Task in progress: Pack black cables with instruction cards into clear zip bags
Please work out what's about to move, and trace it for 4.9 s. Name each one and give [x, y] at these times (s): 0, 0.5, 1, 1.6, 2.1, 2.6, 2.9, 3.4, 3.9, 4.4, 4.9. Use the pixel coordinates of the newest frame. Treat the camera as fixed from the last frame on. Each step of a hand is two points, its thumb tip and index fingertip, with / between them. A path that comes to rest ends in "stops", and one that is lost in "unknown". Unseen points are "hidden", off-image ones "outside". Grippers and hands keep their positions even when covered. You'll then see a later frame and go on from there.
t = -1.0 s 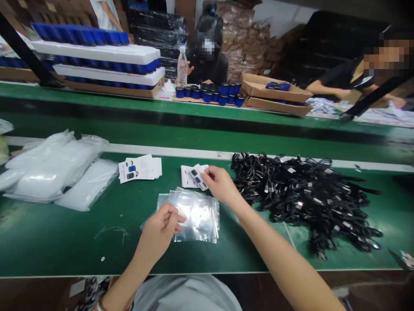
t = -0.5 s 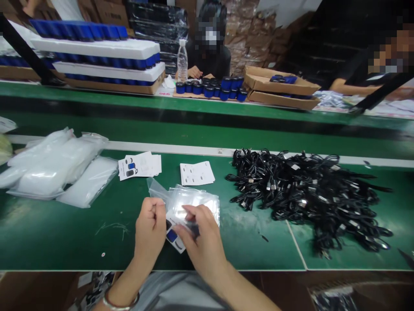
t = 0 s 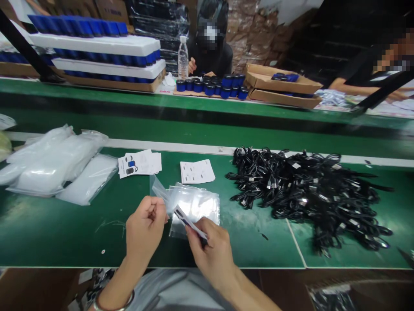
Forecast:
clear zip bag: [164, 196] [170, 205] [169, 215] [177, 215] [177, 213] [179, 213] [181, 214] [186, 218] [188, 226] [190, 236] [195, 235]
white instruction card: [190, 223] [186, 214] [165, 214] [169, 211] [173, 209] [173, 208] [174, 208] [181, 213] [178, 226] [188, 246] [195, 243]
coiled black cable: hidden hidden [236, 177] [236, 177] [195, 221] [192, 220] [188, 215] [186, 215] [182, 222] [189, 236] [195, 239]
left hand: [162, 203]/[164, 209] [186, 224]/[187, 229] [188, 234]/[192, 242] [187, 217]/[186, 228] [184, 226]/[187, 230] [184, 226]/[187, 233] [186, 228]/[190, 235] [190, 238]/[194, 247] [183, 224]/[183, 222] [180, 220]/[174, 205] [178, 222]/[180, 223]
right hand: [190, 228]/[189, 238] [196, 224]/[193, 235] [189, 222]/[186, 226] [232, 180]/[229, 180] [198, 231]/[189, 230] [197, 231]/[185, 224] [196, 223]/[191, 223] [195, 223]/[192, 226] [192, 233]/[210, 234] [199, 219]/[202, 230] [206, 221]/[205, 225]

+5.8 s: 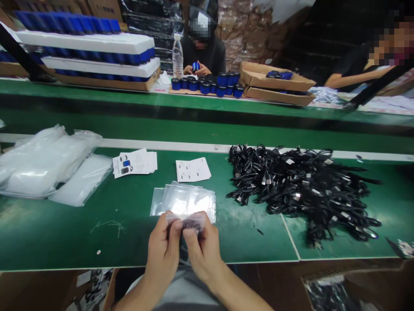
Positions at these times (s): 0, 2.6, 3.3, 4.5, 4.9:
clear zip bag: hidden [192, 212] [190, 209] [182, 205] [183, 206]
left hand: [178, 218]/[182, 226] [158, 254]/[163, 243] [180, 201]/[182, 207] [181, 215]/[184, 214] [187, 215]/[186, 219]
right hand: [185, 225]/[185, 226] [202, 216]/[202, 197] [205, 212]/[202, 196] [189, 218]/[186, 211] [187, 227]/[176, 220]

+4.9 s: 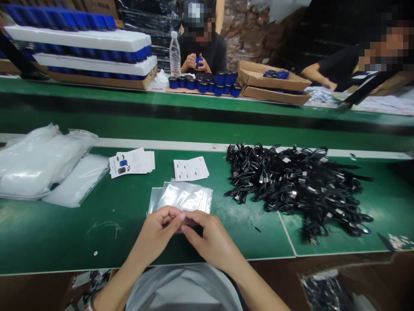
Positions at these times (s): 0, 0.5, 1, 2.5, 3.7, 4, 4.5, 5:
stack of white instruction cards: [191, 168] [191, 168] [191, 168] [191, 168] [187, 170] [187, 168] [180, 171] [183, 170]
clear zip bag: [181, 206] [182, 204] [183, 206] [173, 204] [167, 206] [170, 206] [168, 208] [167, 207]
left hand: [185, 215]/[185, 219] [184, 216]/[185, 220] [186, 215]/[186, 221] [172, 216]/[172, 227] stops
right hand: [185, 226]/[174, 219] [189, 223]/[178, 215] [189, 222]/[177, 218] [193, 204]/[191, 212] [182, 186]/[182, 169] [184, 179]/[182, 167] [168, 163]/[182, 165] [156, 169]/[174, 154]

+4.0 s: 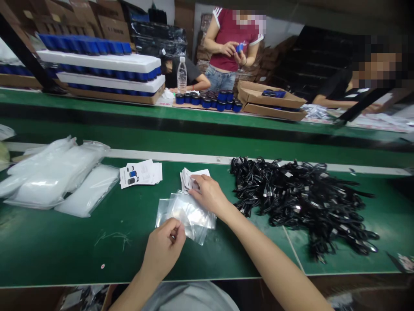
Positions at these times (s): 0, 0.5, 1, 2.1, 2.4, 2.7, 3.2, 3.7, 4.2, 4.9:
stack of white instruction cards: [194, 180] [188, 183] [190, 182] [196, 178] [192, 184] [192, 182] [187, 176] [187, 189] [183, 207] [170, 208]
clear zip bag: [183, 218] [181, 219] [180, 219] [191, 229] stops
left hand: [182, 227]/[180, 239] [182, 227]/[180, 239] [182, 227]/[179, 240] [181, 209]/[177, 197] [188, 184]/[191, 179] [188, 184]/[190, 175] [184, 176]/[186, 168] [181, 181]/[188, 173] [145, 223]/[184, 176] [178, 214]/[170, 200]
right hand: [191, 191]/[189, 179] [177, 175]/[189, 176] [166, 180]/[182, 166] [198, 180]/[197, 172] [197, 184]/[198, 165] [195, 186]/[202, 166] [194, 178]/[188, 175] [192, 189]/[190, 185] [185, 208]/[187, 199] [183, 227]/[180, 207]

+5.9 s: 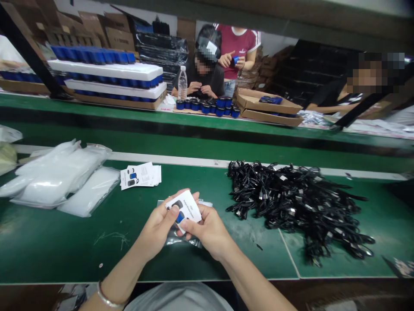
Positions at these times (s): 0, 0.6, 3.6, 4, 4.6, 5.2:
stack of white instruction cards: [184, 211] [185, 211] [194, 179] stops
white instruction card: hidden hidden hidden [202, 177] [191, 214] [194, 209]
left hand: [179, 206]/[188, 191] [186, 201]/[190, 197] unknown
right hand: [177, 223]/[179, 216] [175, 225]/[179, 221] [200, 174]/[203, 182] [203, 175]/[203, 176] [203, 210]/[203, 218] [206, 214]/[203, 215]

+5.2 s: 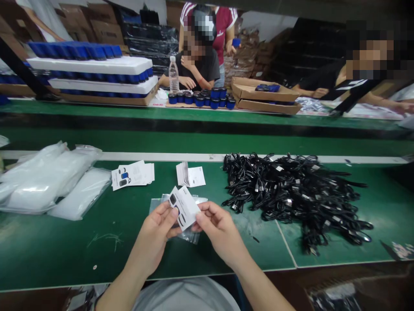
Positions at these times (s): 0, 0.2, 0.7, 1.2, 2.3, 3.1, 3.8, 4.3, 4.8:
clear zip bag: [184, 231] [184, 231] [186, 218] [186, 211] [184, 218] [171, 216] [173, 216] [175, 217] [179, 217]
white instruction card: [184, 207] [185, 208] [219, 197] [214, 215] [185, 219] [167, 217] [170, 214] [172, 212] [174, 212]
coiled black cable: hidden hidden hidden hidden hidden [235, 180] [194, 222] [195, 226] [190, 222]
left hand: [182, 207]/[183, 201] [183, 207]/[185, 203] [194, 217]/[189, 218] [192, 215]/[189, 225] [193, 234]/[192, 246] [186, 218]/[187, 230] unknown
right hand: [196, 212]/[194, 213] [192, 210]/[193, 221] [216, 200]/[219, 205] [216, 215]/[224, 228] [195, 231]/[200, 223] [237, 179]/[236, 184] [194, 224]/[187, 225] [198, 250]/[185, 228] [193, 239]/[190, 238]

